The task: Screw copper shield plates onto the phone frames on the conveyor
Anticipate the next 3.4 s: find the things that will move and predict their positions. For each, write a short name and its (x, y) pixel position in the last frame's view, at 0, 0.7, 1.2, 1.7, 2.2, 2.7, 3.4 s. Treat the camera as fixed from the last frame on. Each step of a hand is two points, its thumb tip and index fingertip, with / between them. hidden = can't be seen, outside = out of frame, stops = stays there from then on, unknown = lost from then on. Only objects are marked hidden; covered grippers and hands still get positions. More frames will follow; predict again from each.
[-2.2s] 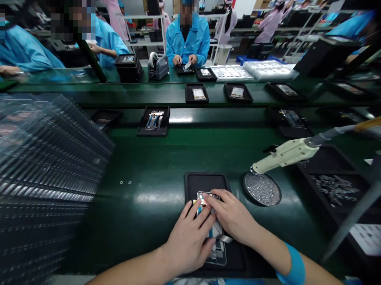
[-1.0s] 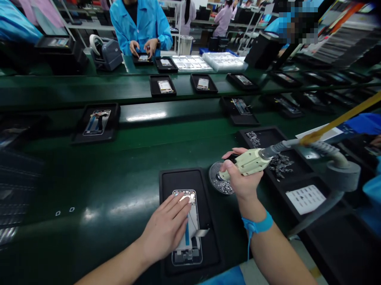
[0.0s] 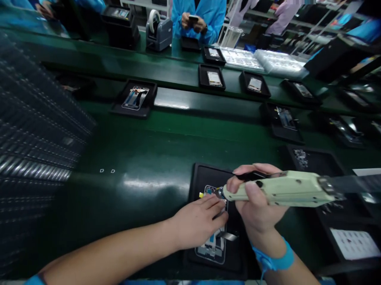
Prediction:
pale green electric screwdriver: (280, 189) (256, 189) (254, 188) (256, 192) (292, 196) (309, 196) (274, 191)
black tray with phone frame: (214, 218) (214, 218) (214, 218) (214, 218) (215, 213) (177, 109) (161, 97)
black tray with phone frame: (283, 123) (283, 123) (283, 123) (283, 123) (283, 123) (283, 123) (280, 115)
left hand: (219, 224)/(226, 214) (220, 226)/(227, 216) (220, 224)/(226, 215) (221, 223)/(225, 215) (220, 261)/(231, 243) (180, 131)/(186, 126) (255, 132)/(251, 127)
right hand: (246, 181)/(257, 168) (223, 183)/(232, 169) (222, 183)/(231, 170) (219, 187)/(231, 173) (270, 186)/(283, 172) (295, 186)/(299, 177) (300, 190)/(304, 183)

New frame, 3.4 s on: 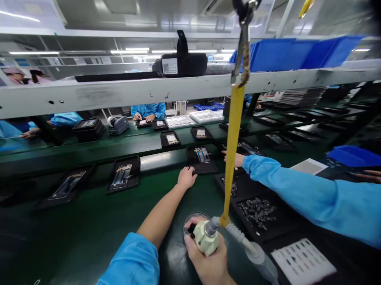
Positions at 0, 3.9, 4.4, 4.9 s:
pale green electric screwdriver: (205, 236) (191, 204) stops
black tray with phone frame: (202, 159) outside stops
copper shield plate: hidden hidden outside (169, 218)

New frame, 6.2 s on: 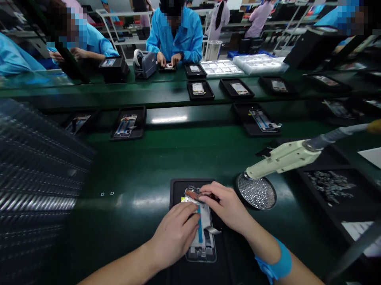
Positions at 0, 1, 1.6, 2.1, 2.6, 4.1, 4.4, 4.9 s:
pale green electric screwdriver: (285, 158) (285, 158) (285, 158) (285, 158) (287, 164) (230, 186) (222, 187) (221, 188)
copper shield plate: (195, 195) (196, 199) (197, 199) (197, 199) (208, 195) hidden hidden hidden
left hand: (196, 223)/(202, 216) (194, 231)/(203, 220) (203, 233)/(204, 212) (197, 223)/(202, 208) (204, 210)/(207, 197) (215, 225)/(217, 212) stops
right hand: (202, 195)/(199, 193) (203, 196)/(196, 195) (206, 199)/(193, 188) (217, 207)/(204, 196) (258, 162)/(263, 153) (208, 184)/(215, 174) (205, 186)/(211, 175) (204, 186)/(210, 175)

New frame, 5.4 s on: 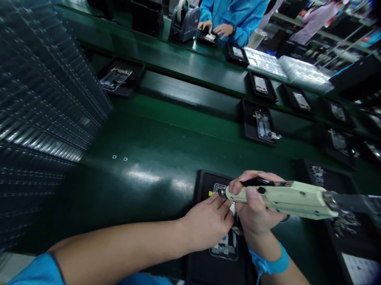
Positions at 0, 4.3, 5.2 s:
pale green electric screwdriver: (281, 199) (359, 183) (359, 183)
black tray with phone frame: (260, 123) (217, 216) (208, 216)
left hand: (230, 221)/(230, 214) (216, 216)/(208, 202) (217, 220)/(223, 212)
right hand: (244, 186)/(258, 178) (254, 259)/(237, 253) (232, 193)/(225, 192)

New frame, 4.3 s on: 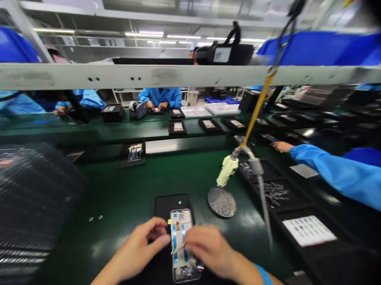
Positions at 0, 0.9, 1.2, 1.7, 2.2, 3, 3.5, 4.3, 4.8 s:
pale green electric screwdriver: (227, 170) (227, 170) (227, 170) (227, 170) (227, 170) (227, 170) (230, 176) (233, 180) (233, 180)
left hand: (168, 232)/(166, 226) (178, 239)/(183, 231) (178, 244)/(182, 238) (181, 251)/(187, 240) (182, 252)/(187, 235) (180, 239)/(183, 223) stops
right hand: (183, 247)/(178, 250) (186, 211)/(182, 213) (185, 214)/(180, 216) (188, 216)/(180, 215) (191, 223)/(178, 211) (218, 183)/(236, 168) (218, 175)/(224, 170) (219, 178)/(225, 173) (219, 177)/(226, 174)

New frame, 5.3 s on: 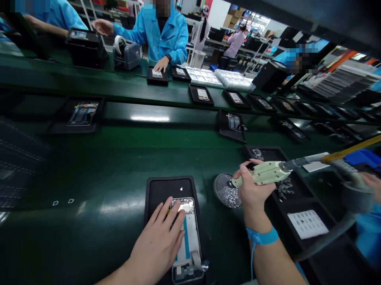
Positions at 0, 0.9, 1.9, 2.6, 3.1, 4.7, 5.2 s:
pale green electric screwdriver: (263, 173) (193, 204) (191, 209) (239, 198) (289, 186) hidden hidden
black tray with phone frame: (177, 230) (177, 230) (177, 230) (173, 238) (143, 126) (100, 132) (100, 132)
copper shield plate: (186, 207) hidden hidden (176, 214) (148, 120) (107, 123) (107, 123)
left hand: (184, 230)/(186, 212) (189, 244)/(194, 226) (189, 244)/(195, 227) outside/(200, 257) (149, 147)/(151, 139) unknown
right hand: (241, 166)/(249, 161) (182, 198)/(186, 184) (179, 201)/(183, 188) (223, 185)/(233, 172) (253, 175)/(258, 170) unknown

